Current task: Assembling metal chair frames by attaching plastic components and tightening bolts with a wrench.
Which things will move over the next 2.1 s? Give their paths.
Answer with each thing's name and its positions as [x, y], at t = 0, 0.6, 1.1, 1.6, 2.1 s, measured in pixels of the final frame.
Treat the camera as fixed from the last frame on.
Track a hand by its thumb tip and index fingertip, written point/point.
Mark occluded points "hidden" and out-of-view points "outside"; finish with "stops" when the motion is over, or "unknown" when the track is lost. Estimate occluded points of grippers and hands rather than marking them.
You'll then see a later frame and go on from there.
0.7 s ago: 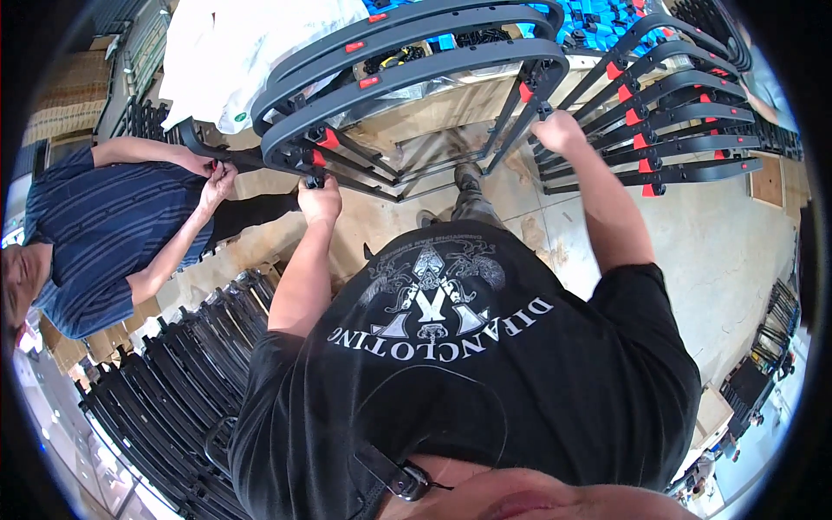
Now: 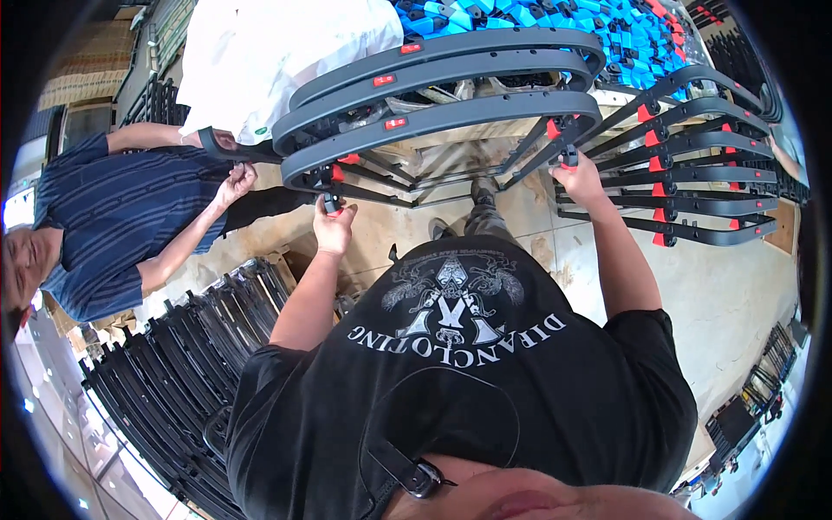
dark gray metal chair frame with red clips: [439, 117] [436, 114] [447, 102] [449, 108] [475, 287]
left hand: [352, 206]/[331, 195] [352, 215]/[342, 206] [363, 196]/[355, 187] [365, 204]/[356, 192] [347, 286]/[339, 271]
right hand: [551, 170]/[560, 157] [544, 156]/[545, 146] [548, 155]/[551, 146] [544, 167]/[552, 165] [591, 257]/[603, 255]

